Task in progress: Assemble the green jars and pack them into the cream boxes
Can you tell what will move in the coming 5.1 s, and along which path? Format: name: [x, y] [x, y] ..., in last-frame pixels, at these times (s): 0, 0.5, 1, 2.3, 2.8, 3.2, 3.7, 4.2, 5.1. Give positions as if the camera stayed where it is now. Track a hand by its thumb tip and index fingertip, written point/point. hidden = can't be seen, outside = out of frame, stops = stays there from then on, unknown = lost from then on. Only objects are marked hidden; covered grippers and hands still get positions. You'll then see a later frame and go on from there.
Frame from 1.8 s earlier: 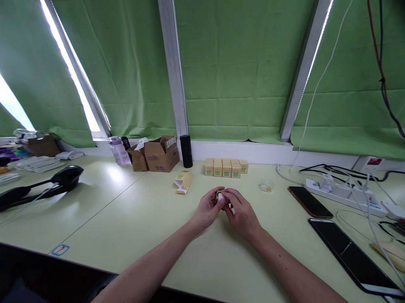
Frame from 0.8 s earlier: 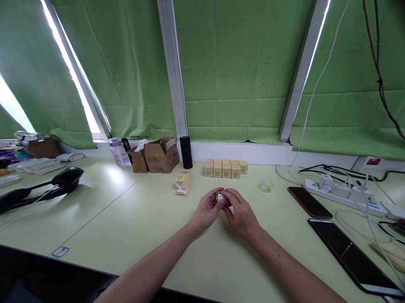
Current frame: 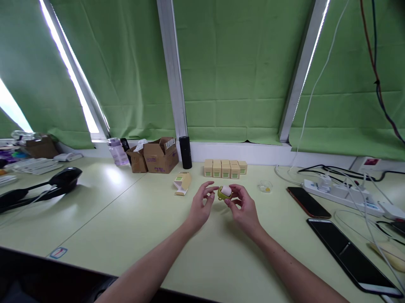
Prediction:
green jar lid with white insert: [225, 193] [225, 195] [222, 194] [216, 189] [214, 187] [212, 186] [214, 188] [218, 192] [221, 198]
clear jar base: [265, 187] [265, 187] [265, 187] [266, 187] [239, 189] [235, 193] [223, 202] stops
left hand: [214, 194]/[215, 184] [215, 200]/[224, 191] [221, 200]/[220, 188] [212, 188]/[216, 193] [210, 187]/[214, 190] [208, 186]/[213, 189] [211, 188]/[214, 190] [216, 192]/[217, 193] [223, 200]/[221, 195]
right hand: [226, 198]/[229, 189] [228, 193]/[228, 191] [232, 191]/[228, 200] [267, 193]/[265, 191] [244, 188]/[243, 184] [240, 192]/[237, 183] [219, 206]/[226, 190] [221, 204]/[227, 189] [220, 205]/[223, 191]

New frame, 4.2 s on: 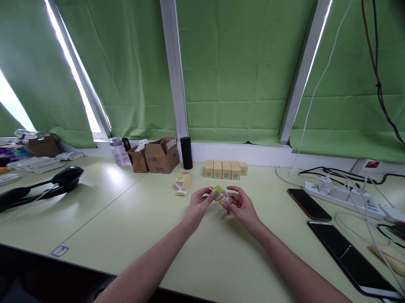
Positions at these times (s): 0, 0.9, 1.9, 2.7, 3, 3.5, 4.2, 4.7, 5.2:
green jar lid with white insert: [218, 193] [222, 199] [224, 195] [230, 193] [225, 196] [218, 200] stops
clear jar base: [225, 200] [222, 202] [224, 200] [232, 198] [226, 201] [218, 207] stops
cream box with green label: [184, 183] [184, 183] [184, 183] [184, 183] [184, 183] [184, 183] [184, 183] [186, 178] [195, 170]
left hand: [217, 193]/[217, 194] [223, 200]/[222, 196] [222, 200]/[221, 193] [217, 194]/[218, 190] [224, 206]/[221, 190] [217, 206]/[219, 195] [196, 184]/[192, 174] [189, 183]/[179, 174] [194, 179]/[188, 167]
right hand: [222, 204]/[228, 190] [221, 206]/[223, 192] [224, 200]/[226, 195] [238, 191]/[235, 186] [227, 202]/[235, 185] [232, 198]/[236, 188] [235, 195]/[238, 188] [235, 195]/[238, 188] [234, 193]/[235, 187]

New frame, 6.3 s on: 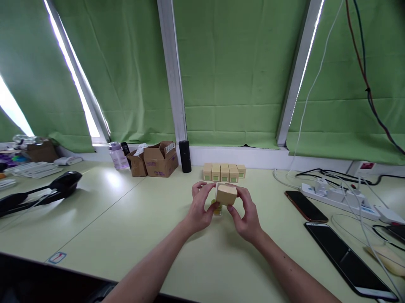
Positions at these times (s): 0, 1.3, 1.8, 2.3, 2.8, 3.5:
cream box with green label: [225, 194] [211, 201] [212, 194] [214, 195] stops
left hand: [215, 202]/[217, 185] [217, 207]/[211, 191] [211, 194]/[207, 184] [213, 194]/[208, 189] [217, 204]/[217, 190] [215, 199]/[216, 189]
right hand: [231, 206]/[231, 188] [235, 202]/[236, 189] [232, 204]/[230, 190] [231, 204]/[222, 194] stops

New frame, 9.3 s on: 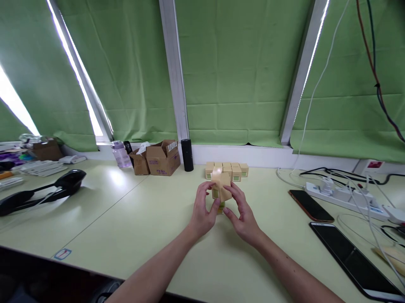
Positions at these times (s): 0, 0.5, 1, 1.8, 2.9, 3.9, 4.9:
green jar lid with white insert: [221, 205] [221, 205] [219, 203] [233, 200] [232, 200] [229, 193] [224, 203]
clear jar base: [220, 211] [220, 211] [218, 210] [232, 206] [232, 206] [224, 193] [221, 207]
cream box with green label: [221, 186] [211, 183] [204, 186] [218, 204] [218, 209] [222, 213] [222, 215]
left hand: [218, 198]/[215, 185] [215, 193]/[206, 182] [207, 191]/[200, 183] [215, 206]/[211, 190] [211, 199]/[215, 188] [212, 202]/[219, 190] [211, 204]/[218, 191]
right hand: [225, 207]/[225, 188] [223, 214]/[220, 190] [225, 211]/[222, 195] [239, 207]/[235, 195] [237, 206]/[234, 195] [232, 197]/[235, 184] [229, 211]/[225, 202]

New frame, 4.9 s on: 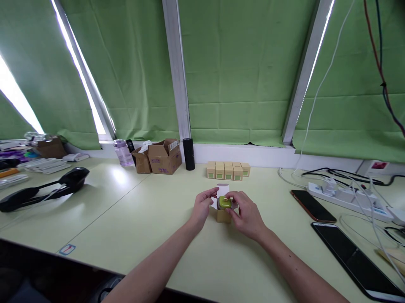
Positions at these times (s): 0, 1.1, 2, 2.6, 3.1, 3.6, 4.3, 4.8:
left hand: [212, 203]/[219, 190] [212, 203]/[220, 190] [215, 200]/[219, 190] [223, 202]/[219, 190] [222, 204]/[219, 191] [222, 204]/[218, 191] [222, 204]/[218, 194] [222, 204]/[220, 201]
right hand: [231, 210]/[226, 201] [228, 203]/[224, 207] [239, 196]/[236, 192] [236, 198]/[235, 192] [233, 198]/[234, 194] [228, 200]/[230, 196] [227, 201]/[229, 196] [230, 202]/[229, 195]

